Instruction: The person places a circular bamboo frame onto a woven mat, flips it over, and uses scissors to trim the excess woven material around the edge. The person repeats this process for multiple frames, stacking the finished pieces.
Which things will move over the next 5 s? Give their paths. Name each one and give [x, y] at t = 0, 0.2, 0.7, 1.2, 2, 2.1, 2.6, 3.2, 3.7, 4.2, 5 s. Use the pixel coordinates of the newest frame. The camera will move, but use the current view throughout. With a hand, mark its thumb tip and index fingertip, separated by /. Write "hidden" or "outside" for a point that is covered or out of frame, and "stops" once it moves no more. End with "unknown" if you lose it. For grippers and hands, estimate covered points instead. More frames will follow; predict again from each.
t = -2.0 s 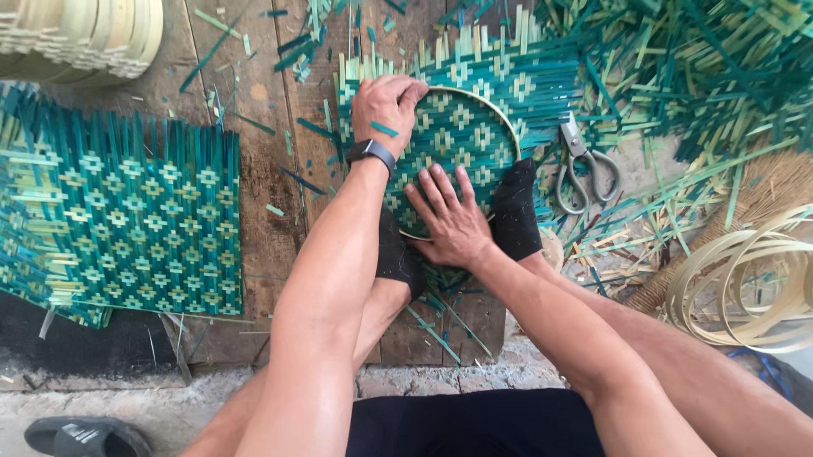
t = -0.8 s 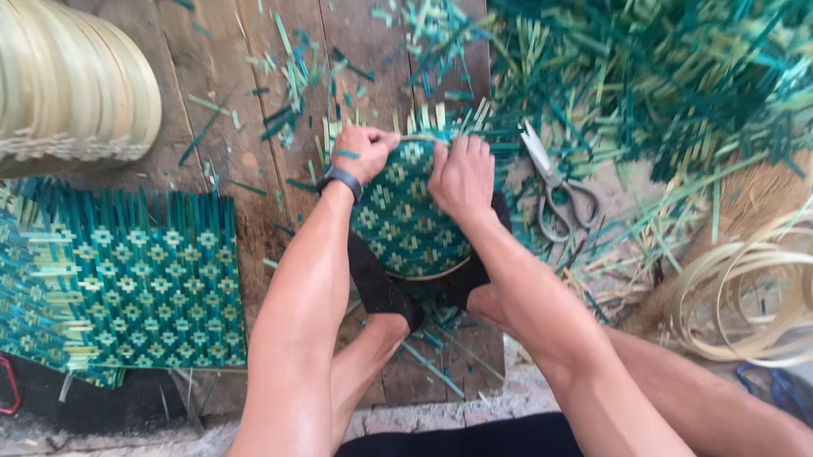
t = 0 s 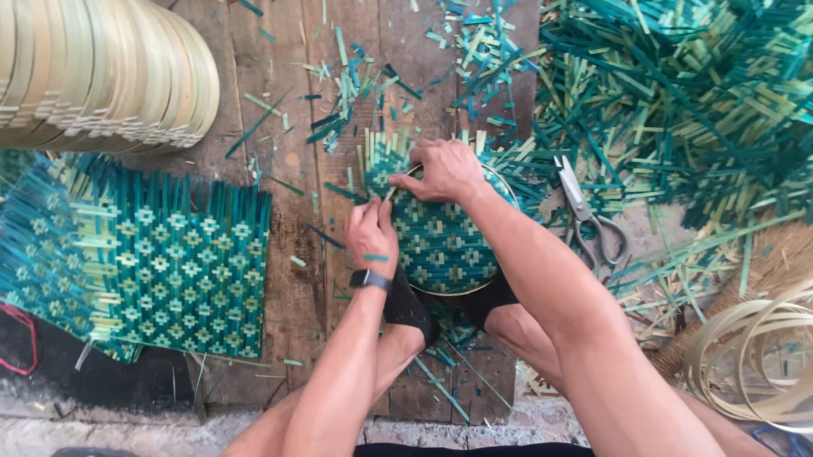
teal woven mat: [447, 231] [444, 235] [440, 235] [448, 237] [456, 211] [459, 187] [464, 216] [480, 218] [489, 223] [492, 220] [452, 221]
thin bamboo hoop: [453, 228] [453, 228] [451, 233] [448, 238] [455, 214] [459, 190] [461, 219] [490, 224] [498, 229] [496, 227] [468, 221]
round wooden mold: hidden hidden hidden hidden hidden hidden [461, 216] [488, 221] [494, 226] [492, 225] [466, 219]
metal scissors: [586, 218] [586, 218] [586, 218] [586, 218] [586, 218] [586, 218] [586, 218] [586, 218] [586, 218] [593, 205] [545, 214]
left hand: [388, 201]/[379, 197] [385, 197]/[382, 200] [379, 211]/[380, 220] [366, 211]/[366, 211] [372, 187]/[378, 185] [353, 185]/[368, 182] [373, 222]/[382, 221] [365, 214]/[349, 207] [361, 207]/[341, 195] [498, 267]/[509, 196] [497, 240]/[447, 183]
right hand: [393, 180]/[420, 166] [389, 177]/[421, 167] [388, 185]/[427, 174] [552, 193]/[572, 171] [526, 199]/[534, 201] [555, 190]/[548, 193] [595, 190]/[578, 196] [469, 260]/[481, 181] [461, 267]/[475, 192] [594, 224]/[624, 204] [538, 238]/[543, 250]

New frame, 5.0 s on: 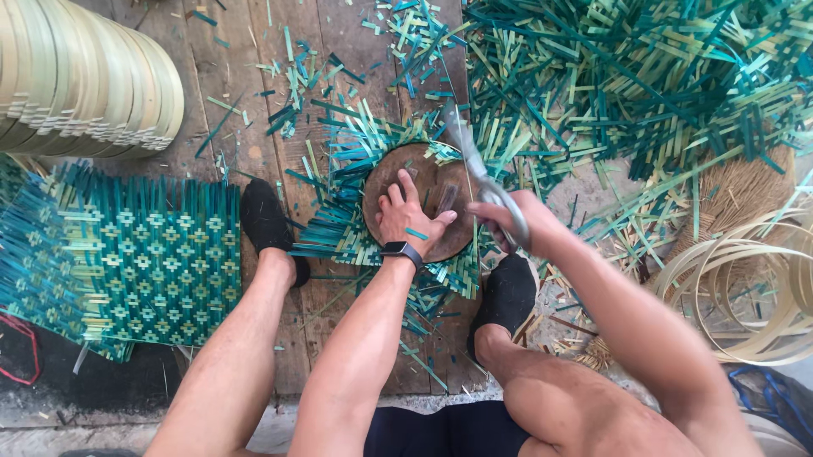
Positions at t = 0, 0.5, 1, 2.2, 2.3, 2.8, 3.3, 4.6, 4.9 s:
thin bamboo hoop: [422, 202] [428, 200] [432, 201] [430, 217] [430, 217] [429, 220] [416, 219] stops
round wooden mold: [422, 202] [429, 200] [432, 201] [429, 217] [430, 217] [428, 220] [415, 220] stops
metal scissors: [483, 184] [545, 232] [531, 204] [518, 182] [519, 181] [496, 173] [486, 176] [477, 174] [476, 169]
left hand: [453, 217]/[400, 170] [462, 211]/[402, 173] [466, 216]/[402, 175] [440, 249]/[430, 179] [439, 251]/[434, 181] [425, 255]/[446, 189] [449, 211]/[384, 199] [428, 249]/[425, 195] [423, 246]/[429, 198]
right hand: [478, 206]/[489, 219] [528, 246]/[558, 230] [531, 220]/[555, 207] [531, 188]/[548, 172] [532, 193]/[551, 171] [505, 185]/[530, 159] [500, 193]/[524, 163] [509, 184]/[512, 167] [491, 173]/[497, 160]

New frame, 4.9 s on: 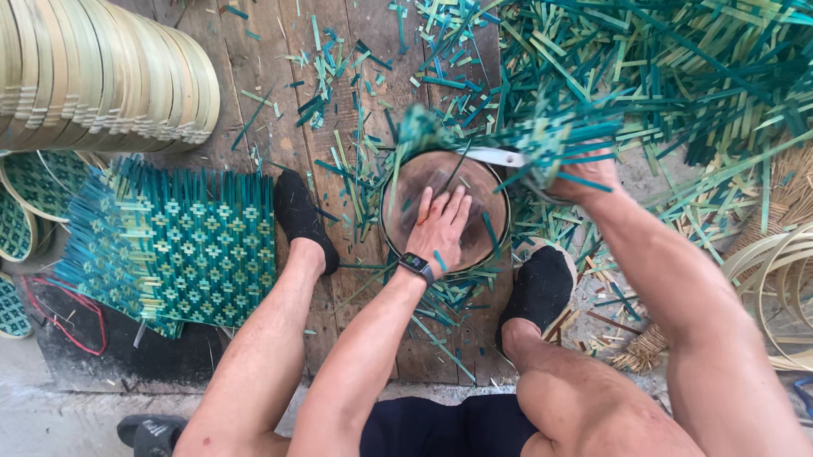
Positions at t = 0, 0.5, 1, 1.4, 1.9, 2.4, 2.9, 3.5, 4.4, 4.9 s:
thin bamboo hoop: [445, 212] [443, 209] [443, 213] [446, 217] [446, 220] [448, 223] [453, 229] [466, 229] [472, 193] [472, 189]
round wooden mold: [445, 212] [444, 209] [443, 213] [446, 216] [447, 220] [448, 223] [454, 229] [465, 230] [472, 194] [472, 189]
metal scissors: [514, 159] [518, 155] [527, 161] [511, 162] [505, 163] [492, 158] [656, 108] [614, 165] stops
ragged woven mat offcut: [553, 137] [552, 127] [589, 130] [583, 128] [588, 125] [559, 110] [559, 60] stops
left hand: [458, 238]/[464, 190] [453, 243]/[440, 179] [432, 236]/[459, 189] [431, 235]/[469, 198] [440, 235]/[475, 210] [445, 238]/[477, 217] [464, 240]/[440, 194] [471, 171]/[464, 166] [416, 218]/[410, 220] [447, 242]/[445, 242]
right hand: [531, 162]/[539, 148] [540, 167]/[556, 149] [559, 174]/[564, 151] [546, 154]/[552, 153] [545, 176]/[547, 150] [527, 166]/[533, 143] [639, 147]/[682, 140] [516, 210]/[526, 207] [533, 208]/[541, 198] [529, 206]/[544, 199]

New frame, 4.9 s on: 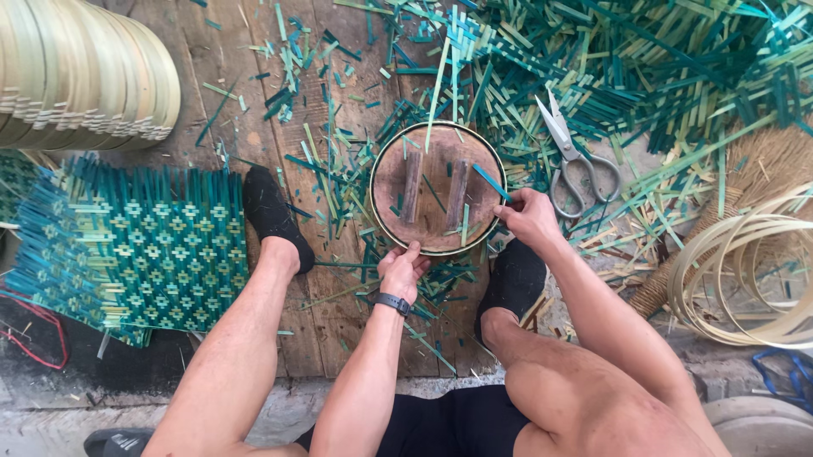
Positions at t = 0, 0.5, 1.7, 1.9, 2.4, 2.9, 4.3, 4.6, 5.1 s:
round wooden mold: [438, 188] [459, 192] [440, 180] [448, 188] [413, 184] hidden hidden hidden hidden
teal woven mat: [169, 250] [169, 250] [143, 252] [159, 251] [111, 286] [383, 189] [417, 162] [426, 165] [428, 181]
thin bamboo hoop: hidden hidden hidden hidden hidden hidden outside outside [475, 208]
left hand: [415, 242]/[413, 242] [409, 245]/[387, 216] [231, 228]/[195, 210] [235, 268]/[184, 253] [163, 277]/[163, 276] [352, 289]/[360, 256] [343, 189]/[332, 180] [340, 170]/[310, 157] [337, 168]/[376, 166]
right hand: [494, 205]/[509, 197] [464, 186]/[446, 181] [483, 170]/[456, 166] [515, 187]/[480, 187] [454, 235]/[445, 256] [544, 176]/[479, 191] [736, 270]/[756, 275] outside [623, 237]/[593, 208]

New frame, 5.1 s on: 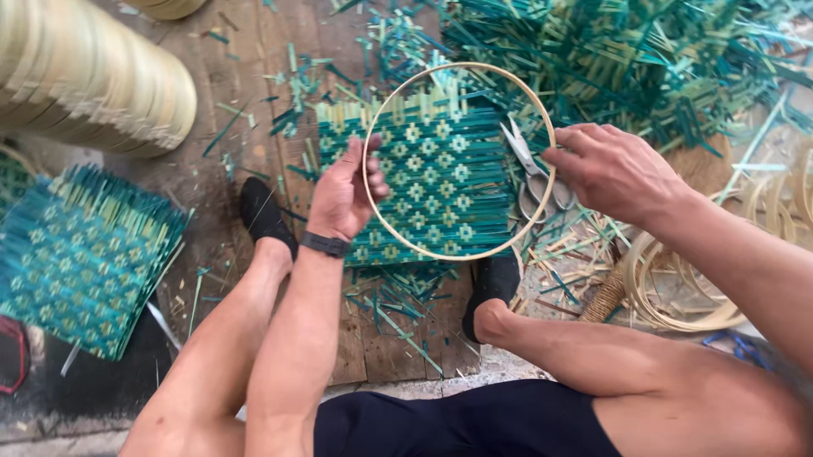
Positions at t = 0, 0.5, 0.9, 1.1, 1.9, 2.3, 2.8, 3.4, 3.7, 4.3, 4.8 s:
teal woven mat: [417, 178] [417, 178] [417, 178] [417, 178] [417, 178] [387, 172] [388, 168] [387, 169] [392, 179] [395, 152] [396, 157]
thin bamboo hoop: [460, 161] [441, 187] [422, 170] [413, 178] [392, 188] [387, 187] [386, 182] [390, 186] [395, 199] [394, 174] [391, 182]
left hand: [348, 136]/[378, 139] [348, 150]/[359, 171] [324, 153]/[333, 177] [315, 151]/[325, 174] [333, 198]/[325, 191] [329, 204]/[318, 199] [332, 206]/[322, 194] [331, 195]/[326, 199] [338, 205]/[334, 210] [359, 120]/[358, 124] [359, 125]/[359, 124]
right hand: [568, 170]/[545, 150] [496, 111]/[498, 138] [503, 115]/[498, 149] [494, 125]/[496, 160] [444, 171]/[448, 162] [439, 163]/[441, 154] [435, 154]/[441, 149] [438, 162]/[444, 157] [437, 171]/[442, 159] [379, 236]/[362, 204] [379, 230]/[363, 200]

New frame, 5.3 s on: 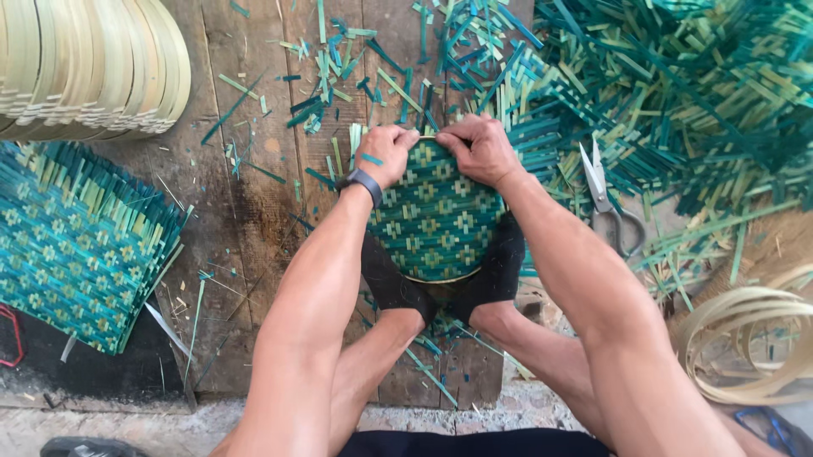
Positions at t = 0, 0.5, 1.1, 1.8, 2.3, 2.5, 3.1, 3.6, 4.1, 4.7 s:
round wooden mold: hidden hidden hidden hidden hidden hidden hidden hidden [455, 183] [466, 216]
teal woven mat: [438, 203] [435, 201] [441, 215] [438, 221] [444, 219] [441, 220] [451, 198] [438, 203] [468, 173] [473, 199]
thin bamboo hoop: [438, 208] [436, 204] [443, 216] [442, 219] [446, 217] [443, 218] [451, 200] [438, 205] [453, 182] [465, 213]
left hand: [415, 133]/[409, 139] [415, 130]/[404, 139] [382, 170]/[365, 157] [365, 192]/[361, 198] [372, 204]/[368, 205] [370, 206]/[365, 208] [363, 228]/[361, 226] [363, 196]/[361, 193] [335, 189]/[345, 193] [370, 218]/[366, 212]
right hand: [443, 137]/[446, 130] [472, 132]/[478, 146] [379, 152]/[399, 150] [374, 169]/[406, 160] [369, 175]/[387, 166] [368, 177]/[384, 169] [683, 273]/[707, 248] [506, 214]/[522, 201] [620, 171]/[586, 164] [439, 250]/[480, 175]

